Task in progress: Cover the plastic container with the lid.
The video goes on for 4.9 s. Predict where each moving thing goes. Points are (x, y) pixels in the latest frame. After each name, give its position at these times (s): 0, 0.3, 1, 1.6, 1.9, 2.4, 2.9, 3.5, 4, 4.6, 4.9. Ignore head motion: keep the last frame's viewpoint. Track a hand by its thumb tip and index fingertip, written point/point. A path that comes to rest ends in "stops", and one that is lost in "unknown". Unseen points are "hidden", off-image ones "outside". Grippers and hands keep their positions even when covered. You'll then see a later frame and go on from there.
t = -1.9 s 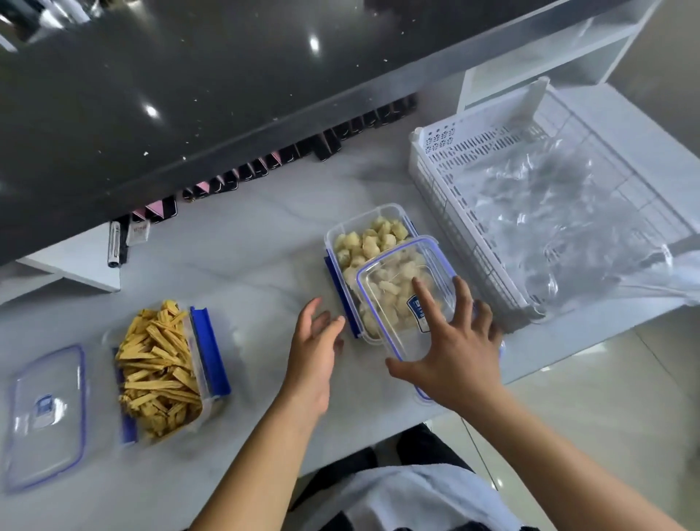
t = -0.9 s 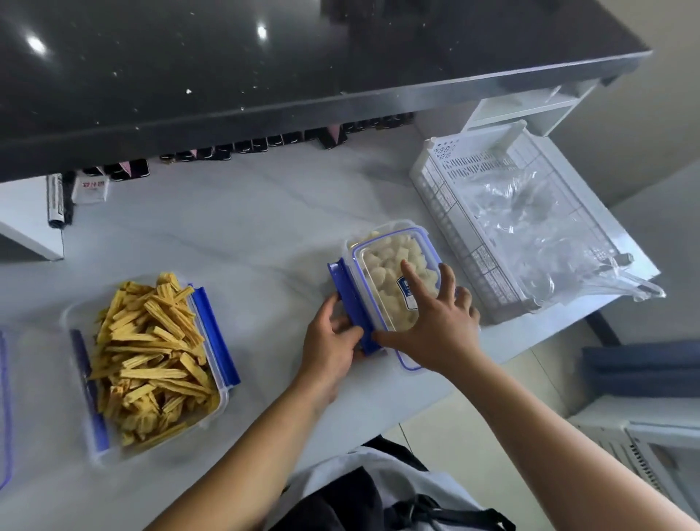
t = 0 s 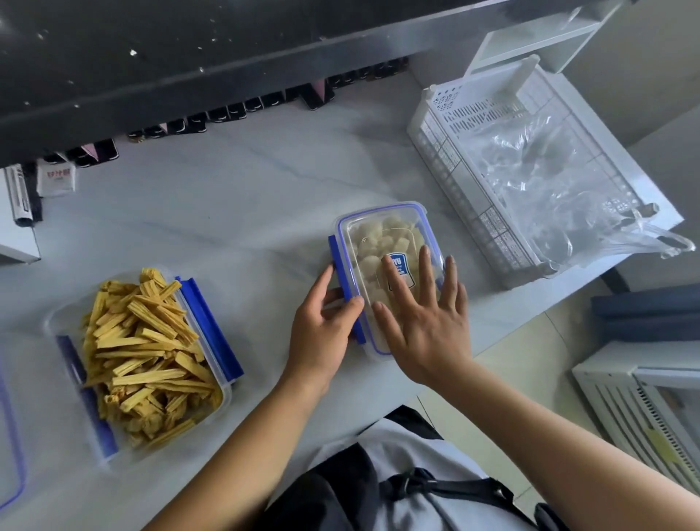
clear blue-rimmed lid: (394, 274) (394, 274) (401, 275) (404, 255) (418, 239) (420, 232) stops
plastic container of white food balls: (388, 282) (390, 282) (400, 283) (402, 262) (416, 248) (419, 241) stops
clear blue-rimmed lid: (9, 438) (9, 438) (9, 438) (9, 438) (9, 438) (9, 438) (9, 438) (9, 438) outside (139, 409) (225, 362)
left hand: (358, 299)/(339, 260) (367, 298)/(344, 259) (375, 293)/(349, 252) (389, 277)/(348, 226) (398, 261)/(355, 216) (360, 307)/(321, 249) (67, 499)/outside (45, 461)/outside outside (37, 508)/(1, 399) (185, 400)/(162, 339)
right hand: (378, 301)/(390, 257) (381, 301)/(392, 259) (441, 293)/(450, 257) (453, 256)/(448, 223) (410, 269)/(405, 233) (397, 283)/(380, 228) (287, 431)/(267, 381) (246, 420)/(252, 362) (156, 477)/(159, 423) (214, 382)/(193, 332) (214, 437)/(238, 298)

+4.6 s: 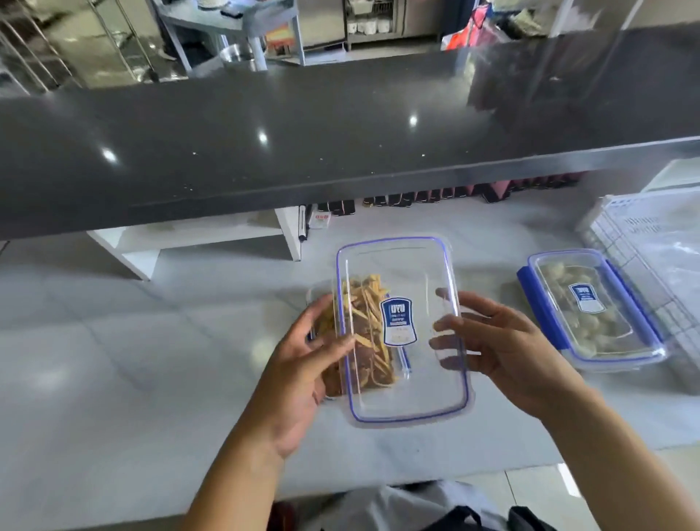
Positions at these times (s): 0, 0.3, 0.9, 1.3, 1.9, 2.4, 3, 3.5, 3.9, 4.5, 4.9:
clear blue-rimmed lid: (400, 328) (443, 326) (450, 309) (430, 316) (395, 320) (399, 317) (460, 296) (484, 272) (465, 289) (489, 313) (468, 310)
plastic container of yellow sticks: (357, 337) (357, 337) (357, 337) (386, 336) (390, 328) (392, 325) (404, 339) (404, 339) (394, 347) stops
left hand: (363, 347)/(344, 296) (423, 336)/(413, 297) (309, 340)/(299, 317) (365, 376)/(361, 349) (369, 356)/(367, 339) (364, 360)/(359, 336) (384, 371)/(370, 348) (372, 374)/(364, 349) (359, 375)/(345, 349) stops
right hand: (452, 324)/(435, 297) (444, 359)/(457, 291) (439, 361)/(452, 279) (425, 361)/(431, 291) (397, 378)/(392, 299) (395, 375)/(390, 295) (458, 355)/(459, 271) (476, 331)/(479, 253) (475, 353)/(457, 275) (521, 384)/(481, 307) (492, 377)/(456, 297)

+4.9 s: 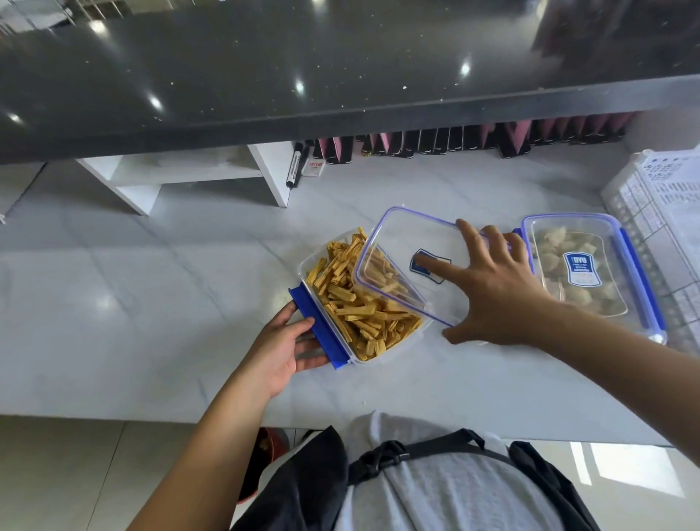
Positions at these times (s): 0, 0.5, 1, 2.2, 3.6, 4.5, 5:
clear blue-rimmed lid: (432, 268) (435, 267) (369, 299) (407, 303) (382, 286) (422, 260) (423, 273)
left hand: (315, 321)/(311, 296) (315, 319)/(312, 297) (330, 327)/(329, 302) (330, 326)/(328, 302) (329, 328)/(328, 300) (323, 324)/(322, 301) (319, 320)/(317, 296)
right hand: (441, 340)/(417, 252) (440, 336)/(429, 244) (360, 367)/(368, 283) (401, 375)/(403, 287) (370, 353)/(382, 277) (397, 320)/(418, 245) (405, 334)/(419, 266)

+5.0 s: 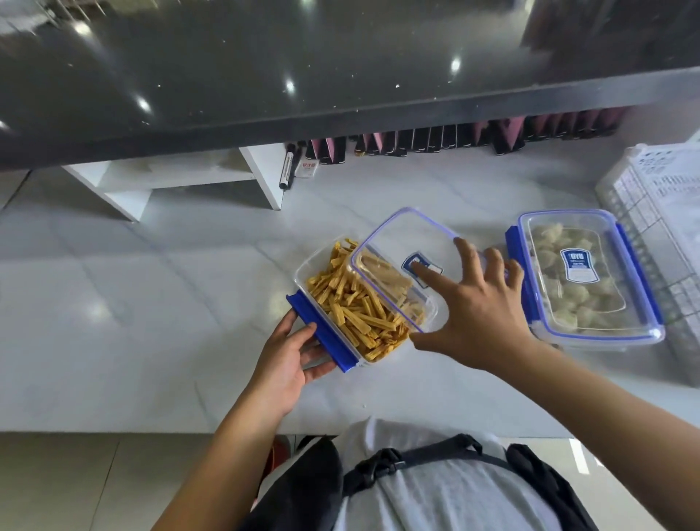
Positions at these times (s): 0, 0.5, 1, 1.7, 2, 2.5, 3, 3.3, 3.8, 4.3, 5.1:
clear blue-rimmed lid: (421, 274) (430, 295) (438, 309) (470, 264) (467, 263) (448, 263) (356, 287) (360, 287) (343, 314) stops
plastic container of yellow sticks: (359, 301) (358, 300) (356, 298) (362, 299) (363, 299) (361, 299) (354, 299) (357, 297) (342, 321) (343, 318) (348, 321)
left hand: (317, 324)/(314, 300) (318, 325)/(316, 303) (317, 326)/(315, 302) (316, 327)/(313, 302) (316, 328)/(313, 303) (316, 327)/(313, 303) (317, 326)/(315, 301) (319, 324)/(314, 300) (312, 328)/(298, 294) (322, 323)/(307, 278) (318, 324)/(303, 279)
right hand: (404, 336)/(417, 267) (432, 372)/(426, 289) (473, 384)/(434, 307) (478, 340)/(469, 264) (474, 339)/(467, 263) (440, 334)/(445, 261) (339, 352)/(350, 277) (342, 347)/(353, 279) (344, 397)/(353, 330) (336, 396)/(343, 334) (383, 339)/(395, 317)

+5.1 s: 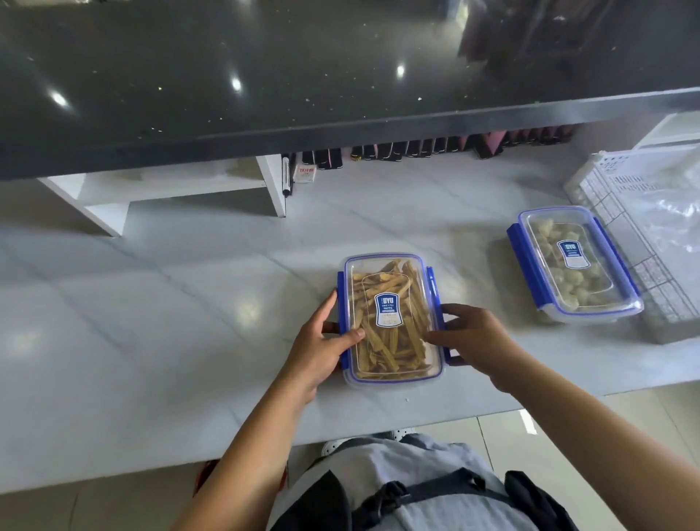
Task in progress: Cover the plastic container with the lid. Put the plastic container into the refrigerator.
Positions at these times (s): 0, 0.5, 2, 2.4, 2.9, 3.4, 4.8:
clear blue-rimmed lid: (388, 316) (381, 314) outside outside outside outside outside
plastic container of yellow sticks: (388, 322) (381, 320) outside outside outside outside outside
left hand: (364, 328)/(337, 286) (356, 329)/(334, 285) outside outside outside outside outside
right hand: (425, 335)/(428, 313) (419, 327)/(421, 309) outside outside outside outside unknown

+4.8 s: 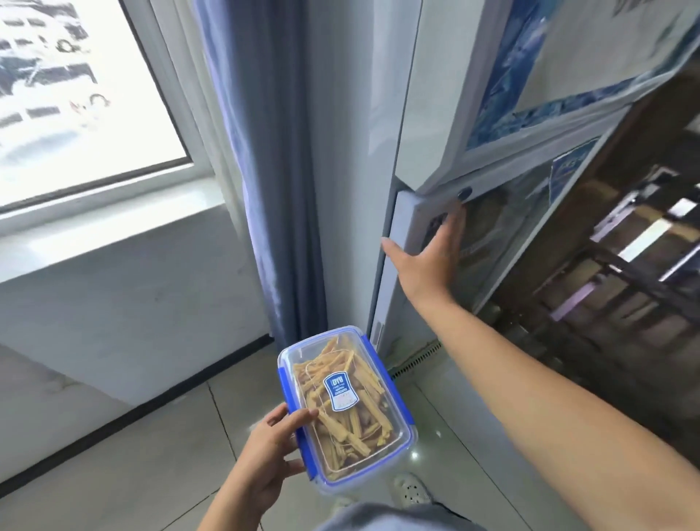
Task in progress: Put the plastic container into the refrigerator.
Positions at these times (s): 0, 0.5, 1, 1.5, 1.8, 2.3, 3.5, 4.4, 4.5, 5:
clear blue-rimmed lid: (343, 401) (343, 410) (374, 408) (481, 417) (539, 403) (630, 382) (631, 311) (532, 250) (520, 246) (474, 240)
plastic container of yellow sticks: (345, 409) (342, 419) (373, 417) (477, 424) (535, 410) (628, 387) (628, 317) (534, 254) (522, 250) (477, 244)
glass refrigerator door: (481, 241) (475, 245) (522, 270) (604, 302) (630, 299) (646, 288) (636, 204) stops
left hand: (318, 417)/(321, 405) (319, 425)/(320, 408) (347, 418)/(351, 406) (456, 416)/(455, 408) (510, 406)/(506, 403) (617, 388)/(584, 377) (599, 305)/(600, 305) (514, 253)/(513, 253) (513, 260)/(500, 249) (476, 272)/(454, 253)
right hand: (383, 240)/(450, 203) (388, 240)/(447, 216) (479, 314)/(523, 284) outside outside outside (684, 329)/(675, 322) (561, 265)/(548, 251) (548, 258)/(537, 243) (499, 247)/(489, 230)

